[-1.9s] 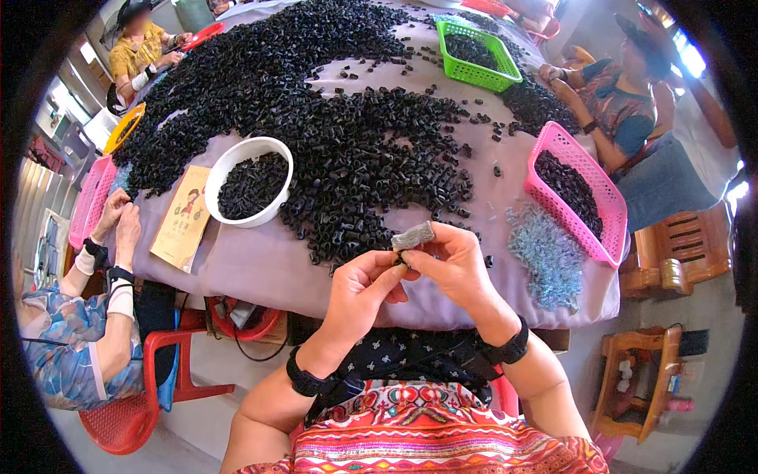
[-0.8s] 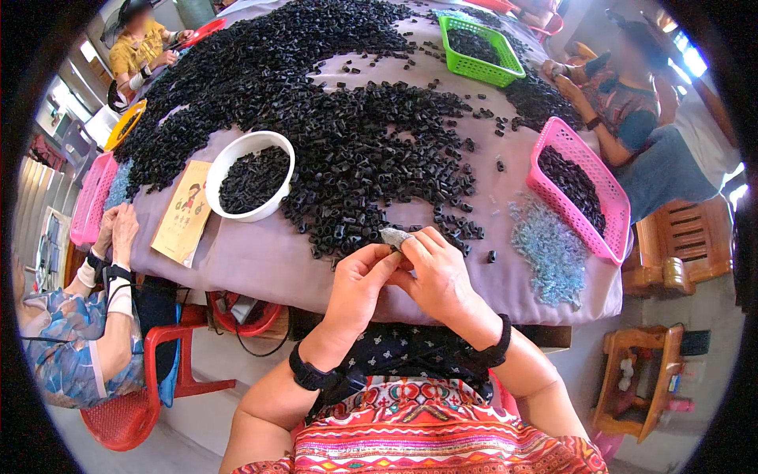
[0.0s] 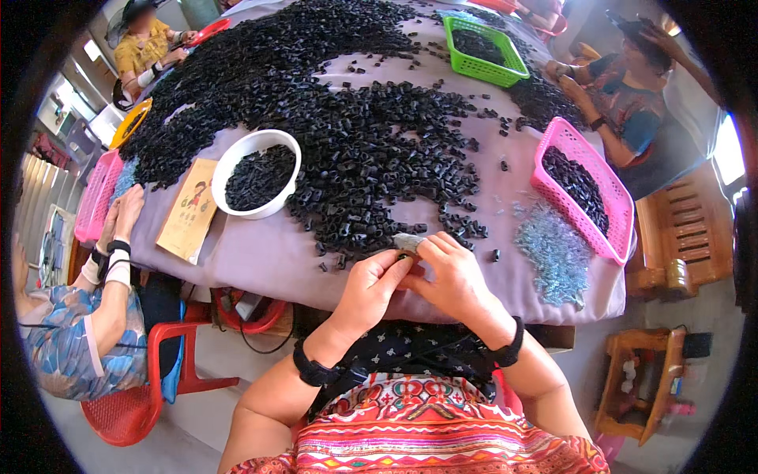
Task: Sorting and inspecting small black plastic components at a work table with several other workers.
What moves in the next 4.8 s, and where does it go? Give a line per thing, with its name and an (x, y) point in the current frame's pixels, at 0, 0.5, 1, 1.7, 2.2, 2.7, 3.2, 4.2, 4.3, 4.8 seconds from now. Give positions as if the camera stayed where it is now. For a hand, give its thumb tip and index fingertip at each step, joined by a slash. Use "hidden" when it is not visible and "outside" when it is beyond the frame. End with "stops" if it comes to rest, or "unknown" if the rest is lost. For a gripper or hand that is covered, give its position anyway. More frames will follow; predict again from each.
small black plastic component: (404, 255) (308, 284) (297, 279) (421, 274) (425, 268) hidden hidden hidden hidden hidden
left hand: (409, 260)/(419, 259) (309, 285)/(329, 283) (299, 279)/(315, 278) (426, 280)/(434, 285) (425, 271)/(439, 280) (429, 267)/(435, 276) (418, 269)/(421, 282) (424, 271)/(425, 285) stops
right hand: (407, 278)/(417, 255) (360, 261)/(359, 257) (335, 271)/(335, 268) (430, 271)/(430, 267) (437, 288)/(446, 271) (419, 291)/(434, 273) (409, 292)/(423, 275) (419, 288)/(432, 274) (418, 287)/(431, 273) (418, 287)/(426, 265)

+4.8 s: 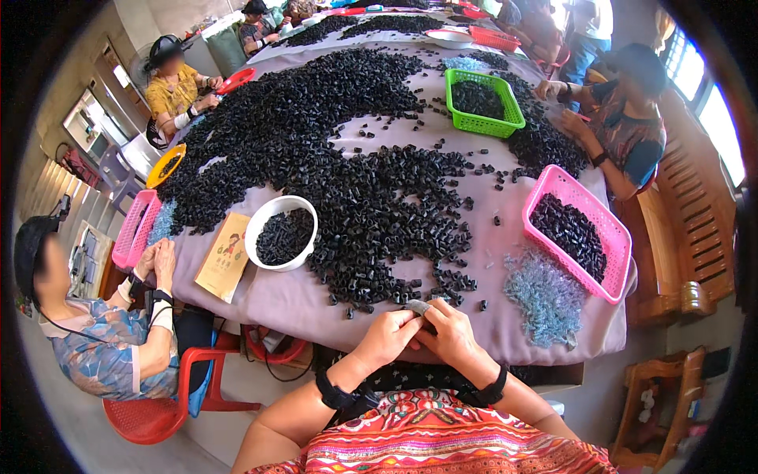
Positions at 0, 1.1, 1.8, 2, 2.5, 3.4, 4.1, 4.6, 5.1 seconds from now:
pink plastic basket: (576, 232) (576, 232) (576, 232) (576, 232) (576, 230) (554, 226) stops
left hand: (422, 319)/(426, 326) (416, 316)/(420, 325) (413, 318)/(418, 319) (420, 325)/(424, 319) (431, 316)/(433, 305) (432, 311)/(437, 303) (429, 307)/(435, 299) (417, 308)/(425, 300) (411, 306)/(417, 298)
right hand: (415, 331)/(422, 313) (414, 327)/(430, 319) (548, 252)/(559, 238) (543, 266)/(550, 253) (542, 248)/(545, 241) (523, 248)/(523, 243) (478, 301)/(478, 290) (467, 303)/(464, 298) (467, 300)/(469, 297)

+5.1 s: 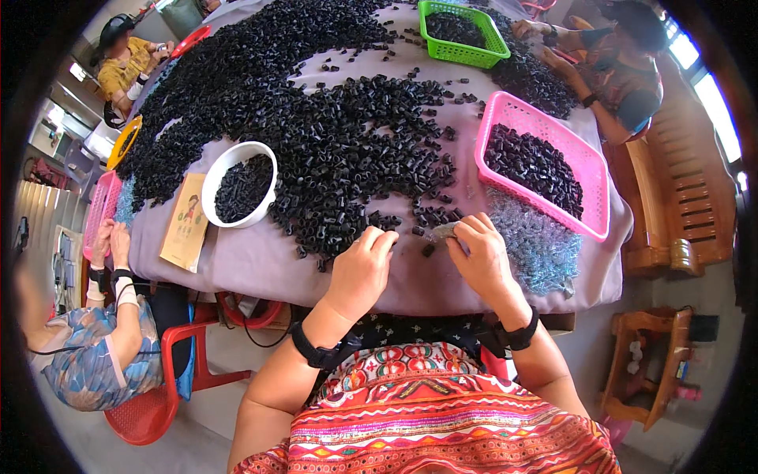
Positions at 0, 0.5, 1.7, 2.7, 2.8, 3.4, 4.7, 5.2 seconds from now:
small black plastic component: (392, 248) (397, 244) (413, 289) (403, 268) (402, 268) (400, 263) (398, 261) (401, 252)
left hand: (389, 253)/(396, 243) (393, 246)/(397, 236) (408, 296)/(412, 284) (402, 275)/(406, 268) (401, 274)/(404, 267) (400, 271)/(402, 265) (396, 262)/(404, 263) (400, 257)/(406, 258)
right hand: (452, 242)/(454, 239) (443, 256)/(448, 251) (421, 288)/(430, 277) (435, 213)/(434, 209) (433, 212)/(432, 208) (434, 201)/(435, 199) (403, 273)/(399, 248) (394, 272)/(410, 255)

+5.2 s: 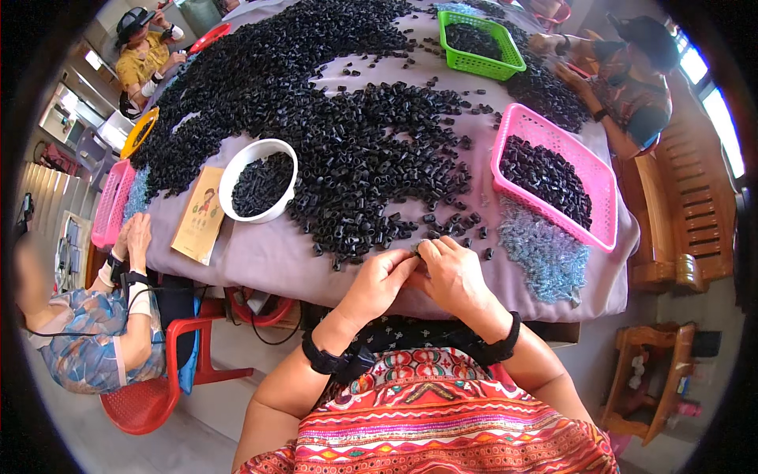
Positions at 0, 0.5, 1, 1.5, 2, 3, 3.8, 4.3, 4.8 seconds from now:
small black plastic component: hidden hidden (441, 251) (441, 251) (431, 257) (422, 267) stops
left hand: (415, 260)/(420, 261) (416, 264)/(419, 273) (416, 263)/(420, 272) (436, 271)/(433, 257) (429, 264)/(428, 252) (421, 273)/(426, 265) (421, 273)/(424, 260) (424, 278)/(427, 272) (412, 261)/(414, 262)
right hand: (408, 274)/(425, 258) (409, 280)/(424, 264) (520, 186)/(534, 174) (456, 242)/(460, 237) (458, 241)/(458, 234) (432, 268)/(436, 261) (432, 268)/(434, 259) (429, 267)/(430, 260) (423, 272)/(423, 262)

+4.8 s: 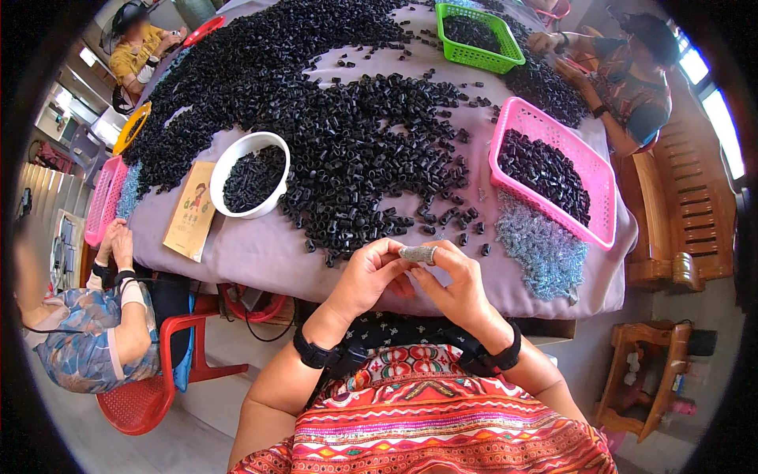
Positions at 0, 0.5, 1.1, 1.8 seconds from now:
left hand: (408, 257)/(410, 258) (412, 265)/(414, 263) (419, 271)/(418, 268) (421, 273)/(420, 269)
right hand: (420, 268)/(419, 258) (409, 197)/(399, 169) (424, 200)/(424, 191) (400, 210)/(397, 202)

